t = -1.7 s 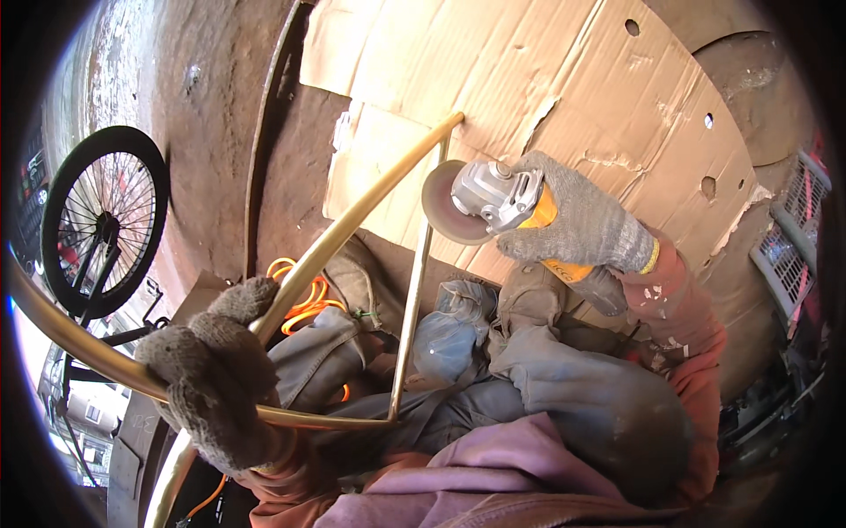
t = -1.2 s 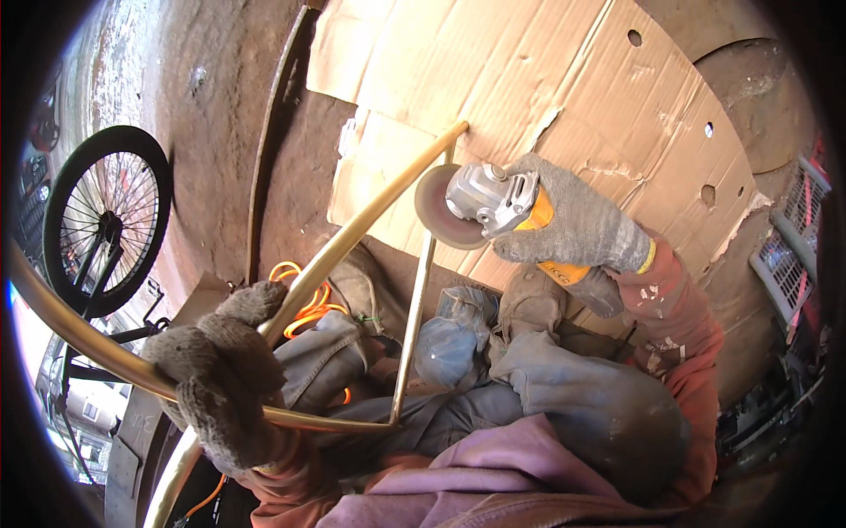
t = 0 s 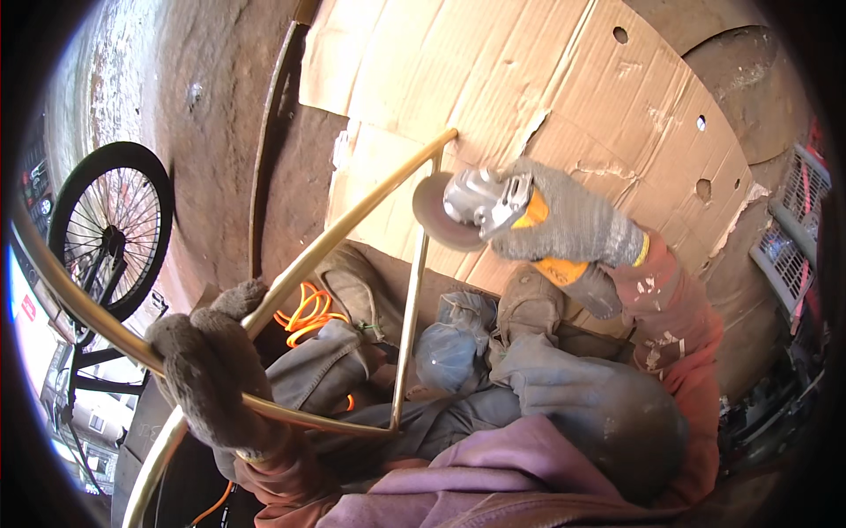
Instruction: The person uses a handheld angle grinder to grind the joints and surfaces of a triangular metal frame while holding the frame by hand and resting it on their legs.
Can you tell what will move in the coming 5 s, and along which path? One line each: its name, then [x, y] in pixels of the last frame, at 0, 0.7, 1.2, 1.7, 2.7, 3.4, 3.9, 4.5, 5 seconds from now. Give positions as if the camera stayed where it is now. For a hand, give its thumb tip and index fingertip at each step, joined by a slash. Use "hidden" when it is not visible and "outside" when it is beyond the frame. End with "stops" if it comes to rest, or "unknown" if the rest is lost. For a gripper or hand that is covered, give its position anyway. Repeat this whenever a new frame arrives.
yellow and gray angle grinder: [529, 220] [522, 220] [517, 225] [515, 204] [515, 207] [521, 204] [520, 208] [520, 204] [533, 214]
triangular golden metal tube frame: [301, 267] [287, 213] [286, 214] [287, 215] [288, 214] [287, 217] [280, 204] [284, 224] [298, 240]
left hand: [190, 352]/[199, 327] [157, 270]/[166, 241] [160, 266]/[169, 240] [160, 268]/[169, 242] [163, 269]/[174, 235] [164, 269]/[174, 237] [144, 252]/[155, 219] [161, 277]/[160, 265] [174, 327]/[161, 308]
right hand: [499, 250]/[494, 192] [490, 247]/[483, 193] [482, 234]/[485, 198] [480, 199]/[482, 176] [486, 199]/[483, 191] [492, 186]/[490, 179] [495, 193]/[492, 187] [499, 182]/[495, 186] [513, 179]/[507, 190]

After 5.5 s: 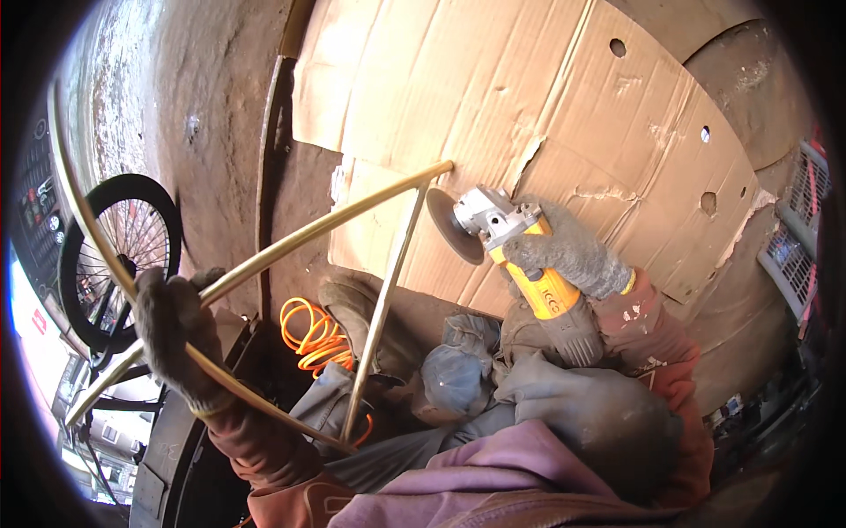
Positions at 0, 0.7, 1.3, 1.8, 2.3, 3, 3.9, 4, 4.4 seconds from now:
yellow and gray angle grinder: [530, 264] [522, 248] [525, 240] [516, 240] [496, 218] [496, 218] [489, 226] [505, 212] [508, 209]
left hand: [170, 293]/[169, 271] [170, 294]/[177, 264] [178, 303]/[175, 271] [179, 293]/[187, 269] [170, 285]/[180, 261] [170, 293]/[180, 266] stops
right hand: [503, 251]/[498, 238] [485, 231]/[492, 216] [498, 215]/[495, 213] [474, 254]/[486, 205] [462, 251]/[473, 172] [462, 253]/[475, 173] [453, 256]/[465, 182] [461, 242]/[475, 175] [466, 237]/[481, 172]

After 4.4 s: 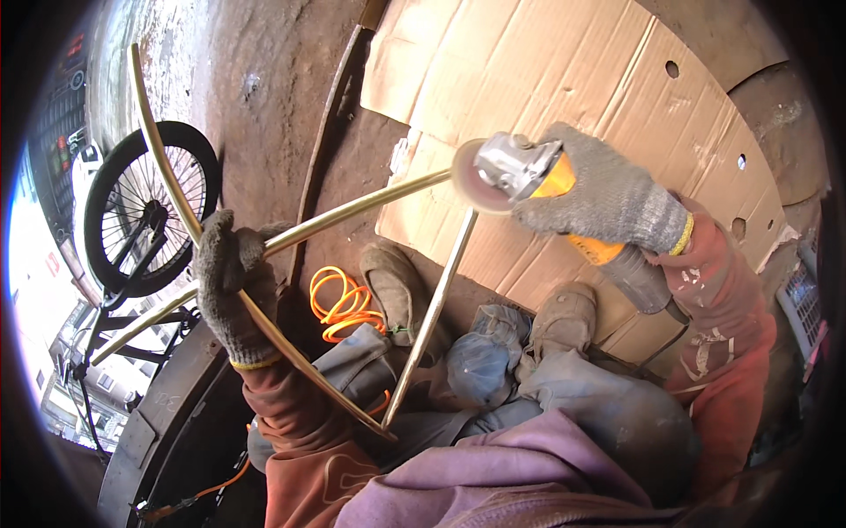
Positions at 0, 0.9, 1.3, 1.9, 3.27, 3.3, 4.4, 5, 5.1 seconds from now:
yellow and gray angle grinder: [563, 199] [597, 218] [567, 232] [556, 166] [542, 174] [542, 173] [549, 173] [567, 222] [568, 210]
triangular golden metal tube frame: [333, 215] [336, 210] [336, 206] [327, 189] [328, 191] [328, 190] [326, 196] [336, 198] [336, 198]
left hand: [209, 240]/[225, 210] [217, 234]/[230, 210] [217, 238]/[230, 207] [212, 195]/[225, 177] [217, 205]/[232, 181] [218, 203]/[232, 180] [209, 209]/[231, 182] [215, 214]/[228, 195] [216, 212]/[229, 192]
right hand: [523, 219]/[540, 163] [555, 223]/[568, 181] [533, 254]/[550, 186] [521, 192]/[528, 119] [510, 209]/[512, 123] [511, 206]/[517, 122] [511, 205]/[525, 125] [534, 249]/[550, 184] [534, 235]/[550, 175]

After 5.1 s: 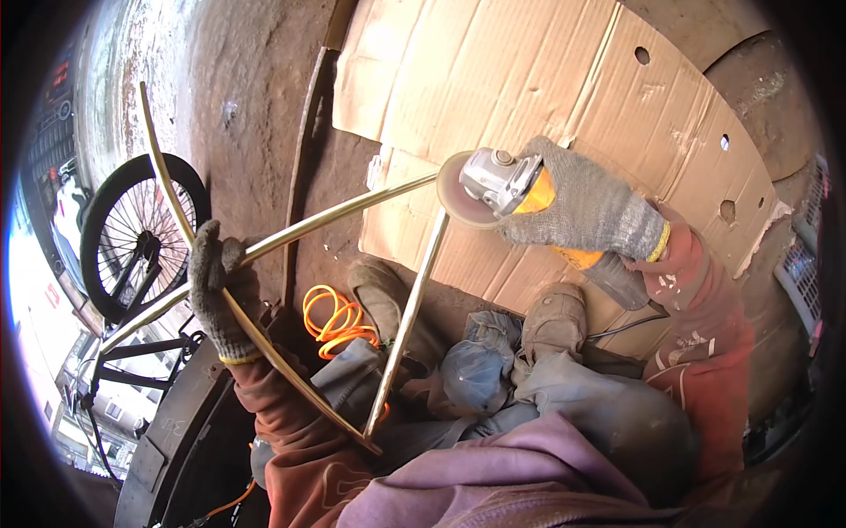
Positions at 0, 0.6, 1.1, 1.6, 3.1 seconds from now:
yellow and gray angle grinder: [545, 213] [546, 215] [524, 205] [505, 233] [494, 261]
triangular golden metal tube frame: [316, 220] [313, 224] [313, 225] [311, 227] [332, 270]
left hand: [203, 242]/[214, 221] [202, 249]/[213, 226] [203, 256]/[215, 225] [202, 253]/[216, 228] [240, 323]/[238, 291]
right hand: [510, 242]/[525, 179] [510, 242]/[521, 172] [488, 240]/[500, 165] [467, 268]/[480, 194] [457, 271]/[463, 223]

